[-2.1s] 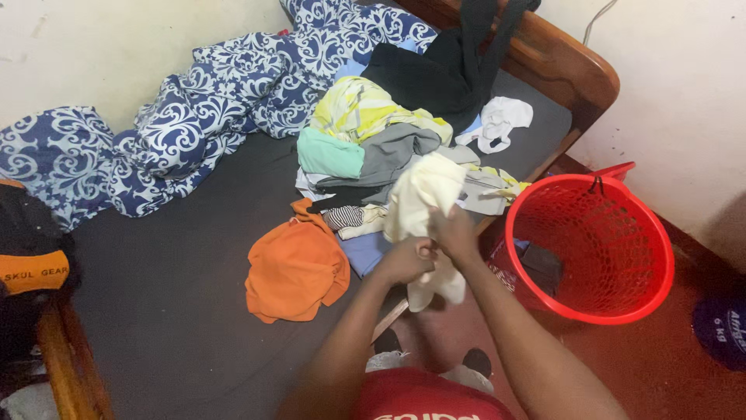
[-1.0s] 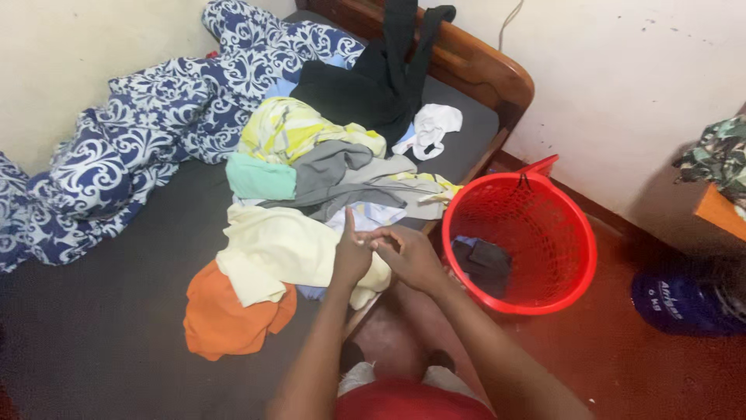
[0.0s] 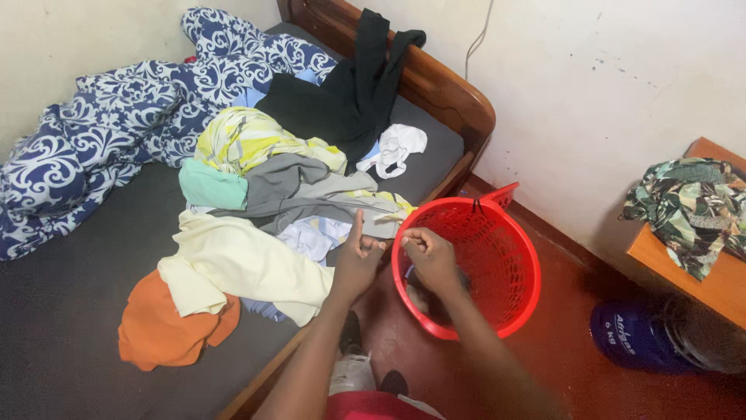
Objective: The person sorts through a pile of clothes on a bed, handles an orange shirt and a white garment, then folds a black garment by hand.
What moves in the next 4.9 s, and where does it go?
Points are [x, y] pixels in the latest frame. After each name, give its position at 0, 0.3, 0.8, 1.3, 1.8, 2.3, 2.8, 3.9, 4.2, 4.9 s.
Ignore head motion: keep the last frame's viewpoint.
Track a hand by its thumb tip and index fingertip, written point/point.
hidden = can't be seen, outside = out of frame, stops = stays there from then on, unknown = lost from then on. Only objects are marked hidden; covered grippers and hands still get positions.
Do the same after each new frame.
black trousers: [338, 107] [338, 107] [338, 107] [338, 107] [338, 107] [338, 107] [338, 107] [344, 111] [342, 108] [320, 86]
left hand: [384, 242]/[357, 209] [358, 212]/[334, 180] [317, 190]/[300, 166] [267, 168]/[251, 155] [240, 127]/[242, 127] [285, 100]/[286, 103] [310, 92]/[287, 86] [316, 105]/[292, 98] [323, 114]/[301, 108] [304, 133]/[305, 136]
right hand: [406, 241]/[406, 235] [401, 215]/[399, 212] [360, 165]/[361, 162] [328, 148]/[329, 145] [341, 118]/[344, 115] [343, 88]/[347, 91] [341, 97]/[350, 91] [354, 150]/[359, 144] [352, 150]/[353, 150] [305, 114]/[309, 133]

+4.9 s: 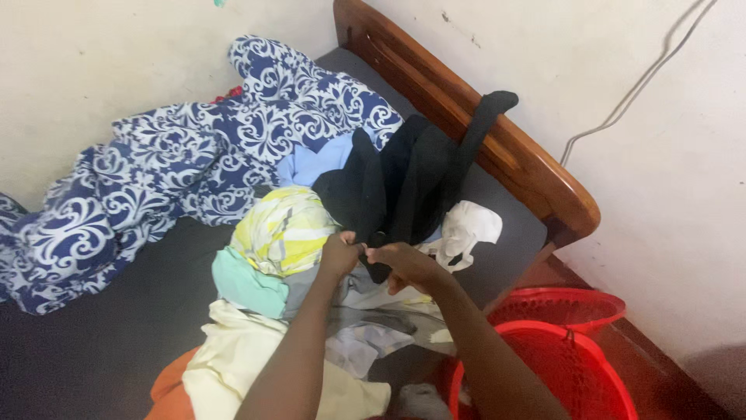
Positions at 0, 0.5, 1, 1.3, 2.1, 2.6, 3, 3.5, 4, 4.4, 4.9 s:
black trousers: [390, 192] [379, 239] [396, 292] [415, 335] outside outside outside outside outside outside outside
left hand: [363, 248]/[363, 250] [365, 324]/[362, 311] [374, 392]/[378, 373] [411, 389]/[398, 362] outside outside outside outside outside outside outside
right hand: [372, 256]/[373, 270] [372, 286]/[384, 272] [411, 331]/[443, 296] [439, 393]/[448, 341] outside outside outside outside outside outside outside

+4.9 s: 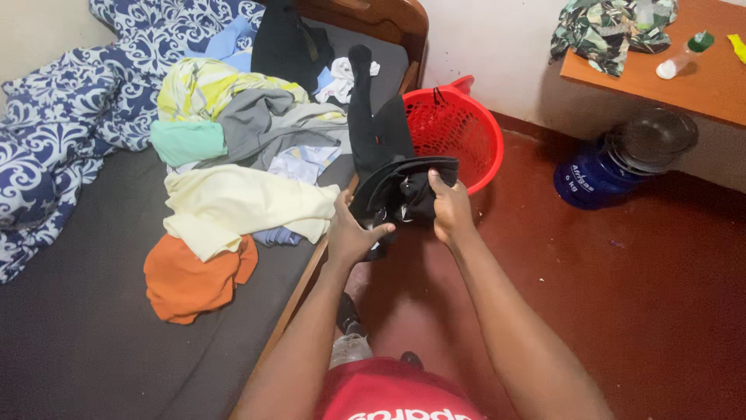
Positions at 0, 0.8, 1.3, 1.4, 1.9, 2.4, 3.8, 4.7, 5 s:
black trousers: [396, 196] [382, 150] [401, 127] [400, 125] [384, 125] [347, 127] [374, 135] [363, 138] [374, 140]
left hand: [389, 226]/[346, 196] [353, 171]/[346, 168] [355, 123]/[349, 124] [355, 122]/[351, 122] [347, 131]/[347, 128] [323, 107]/[326, 113] [353, 117]/[348, 120] [355, 127]/[356, 122] [368, 125]/[364, 118]
right hand: [432, 171]/[424, 170] [417, 109]/[411, 111] [430, 84]/[450, 62] [422, 82]/[446, 43] [396, 106]/[397, 81] [361, 107]/[350, 86] [376, 104]/[374, 100] [352, 106]/[351, 99] [366, 105]/[366, 105]

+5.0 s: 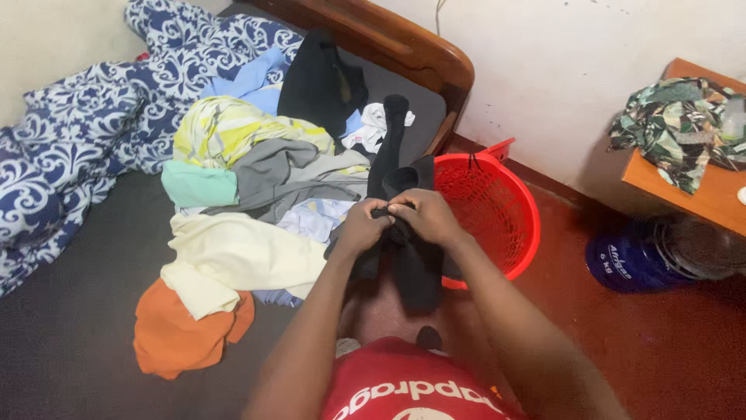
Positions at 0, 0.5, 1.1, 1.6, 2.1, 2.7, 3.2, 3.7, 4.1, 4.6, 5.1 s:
black trousers: [396, 241] [400, 246] [400, 243] [401, 245] [406, 227] [401, 214] [420, 215] [419, 217] [422, 215] [418, 208] [413, 205]
left hand: [392, 219]/[389, 209] [401, 229]/[397, 222] [393, 232]/[384, 224] [398, 232]/[388, 219] [388, 219]/[377, 213] [369, 193]/[359, 187] [397, 212]/[378, 179] [371, 217]/[366, 200] [383, 237]/[375, 206] [349, 208]/[343, 198] [346, 209]/[336, 213]
right hand: [393, 208]/[393, 204] [399, 205]/[403, 205] [391, 206]/[397, 208] [397, 204]/[402, 204] [410, 225]/[417, 212] [426, 204]/[436, 189] [462, 184]/[474, 175] [466, 180]/[468, 174] [471, 173]/[474, 168] [473, 169]/[478, 171] [476, 170]/[484, 164]

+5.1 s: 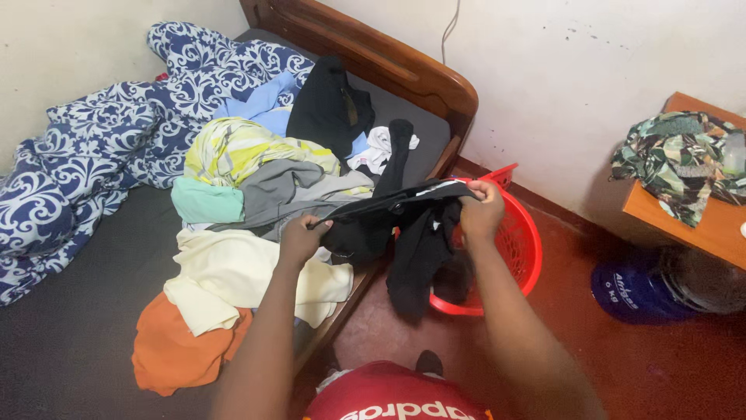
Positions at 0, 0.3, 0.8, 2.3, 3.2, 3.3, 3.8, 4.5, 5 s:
black trousers: [399, 224] [402, 221] [408, 227] [392, 226] [425, 254] [427, 256] [410, 250] [381, 227] [376, 250]
left hand: [333, 226]/[324, 229] [328, 216]/[320, 223] [335, 221]/[329, 224] [385, 212]/[381, 206] [418, 243]/[414, 235] [417, 242]/[413, 236] [394, 235]/[388, 229] [376, 264]/[365, 238] [338, 239]/[338, 226]
right hand: [460, 191]/[468, 185] [463, 192]/[481, 183] [479, 181]/[483, 177] [403, 204]/[401, 214] [432, 248]/[442, 224] [437, 238]/[438, 219] [411, 222]/[426, 208] [379, 226]/[408, 216] [408, 235]/[418, 196]

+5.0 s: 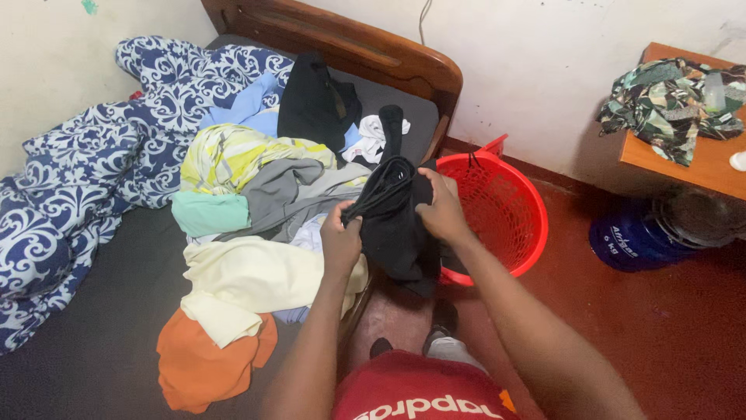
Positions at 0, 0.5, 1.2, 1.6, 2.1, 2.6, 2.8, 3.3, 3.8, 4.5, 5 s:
black trousers: [394, 224] [376, 232] [381, 237] [388, 241] [409, 269] [454, 330] [458, 351] [441, 376] outside outside outside
left hand: [357, 218]/[354, 205] [333, 219]/[339, 211] [333, 212]/[331, 201] [339, 213]/[332, 206] [358, 248]/[354, 242] [402, 322]/[393, 311] [406, 346]/[399, 332] [380, 369]/[371, 355] [313, 398]/[312, 387] [314, 394]/[316, 391] [365, 383]/[367, 366]
right hand: [422, 206]/[428, 167] [413, 218]/[402, 202] [400, 226]/[414, 210] [411, 224]/[418, 206] [432, 256]/[441, 239] [483, 324]/[488, 304] [487, 344]/[489, 321] [473, 383]/[465, 352] outside/[394, 417] outside outside/[466, 400]

